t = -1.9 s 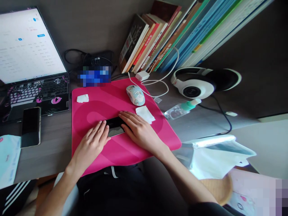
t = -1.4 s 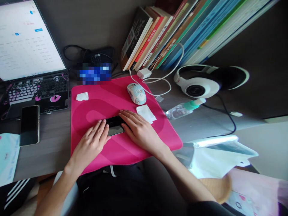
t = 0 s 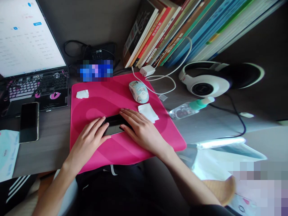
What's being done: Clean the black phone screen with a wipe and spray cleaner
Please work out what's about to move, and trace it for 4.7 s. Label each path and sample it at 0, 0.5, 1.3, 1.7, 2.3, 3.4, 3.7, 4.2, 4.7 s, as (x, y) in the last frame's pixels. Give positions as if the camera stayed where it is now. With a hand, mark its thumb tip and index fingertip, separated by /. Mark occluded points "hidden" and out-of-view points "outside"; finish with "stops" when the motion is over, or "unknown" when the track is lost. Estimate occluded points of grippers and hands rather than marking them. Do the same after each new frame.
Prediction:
left hand: (108, 137)/(108, 124) (107, 135)/(109, 123) (107, 136)/(103, 117) (104, 136)/(101, 116) (104, 135)/(102, 118) stops
right hand: (121, 126)/(117, 113) (121, 127)/(117, 111) (128, 128)/(124, 109) (129, 129)/(125, 110) (129, 130)/(124, 110) (129, 130)/(124, 110) (130, 130)/(126, 109) stops

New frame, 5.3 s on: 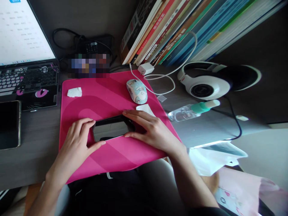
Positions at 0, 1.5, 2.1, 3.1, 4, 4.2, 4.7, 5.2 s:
folded white wipe: (145, 110) (145, 110) (145, 110) (141, 108) (129, 115) (130, 116) (137, 111) (137, 111)
left hand: (103, 140)/(96, 123) (103, 140)/(95, 122) (103, 140)/(96, 123) (104, 139)/(96, 121) (102, 140)/(101, 119) (103, 141)/(101, 119) stops
right hand: (126, 134)/(121, 113) (125, 134)/(120, 116) (125, 134)/(119, 116) (146, 122)/(134, 109) (130, 132)/(120, 117) (135, 126)/(125, 113) (146, 116)/(135, 106) (146, 115)/(135, 106)

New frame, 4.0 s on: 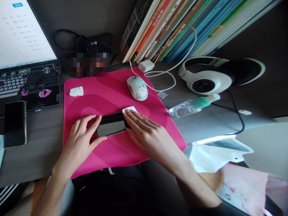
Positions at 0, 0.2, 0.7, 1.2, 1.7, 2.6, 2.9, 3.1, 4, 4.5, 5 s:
folded white wipe: (130, 112) (131, 113) (138, 108) (137, 108) (137, 108) (144, 131) (144, 131) (144, 131) (144, 131) (142, 131) (140, 117)
left hand: (104, 137)/(103, 116) (105, 138)/(102, 116) (106, 136)/(102, 118) (107, 136)/(102, 118) (104, 136)/(104, 119) (104, 137)/(105, 121) (103, 137)/(104, 121) stops
right hand: (131, 128)/(121, 113) (136, 122)/(125, 110) (147, 112)/(136, 103) (146, 112)/(136, 103) (147, 111)/(136, 102) (151, 113)/(142, 117) (137, 114)/(132, 111) (136, 116)/(130, 112) (138, 113)/(132, 115) (137, 114)/(132, 116) (145, 116)/(136, 98)

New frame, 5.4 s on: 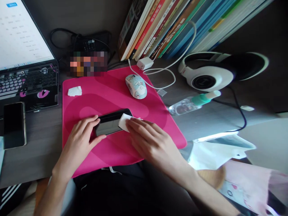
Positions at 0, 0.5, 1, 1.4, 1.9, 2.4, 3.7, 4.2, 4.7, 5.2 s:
folded white wipe: (126, 122) (121, 120) (115, 115) (117, 122) (112, 116) (107, 126) (119, 119) (117, 118) (118, 116) (118, 115)
left hand: (104, 135)/(101, 120) (103, 137)/(101, 122) (103, 138)/(100, 124) (104, 138)/(100, 124) (101, 138)/(100, 122) (101, 137)/(99, 121) (26, 126)/outside (27, 125)/(4, 113) (28, 126)/outside (28, 126)/(7, 121)
right hand: (132, 134)/(126, 126) (124, 140)/(121, 120) (120, 133)/(116, 114) (122, 139)/(115, 123) (115, 133)/(111, 116) (109, 143)/(104, 128) (128, 133)/(122, 118) (128, 134)/(121, 118) (128, 132)/(121, 117) (128, 131)/(121, 115)

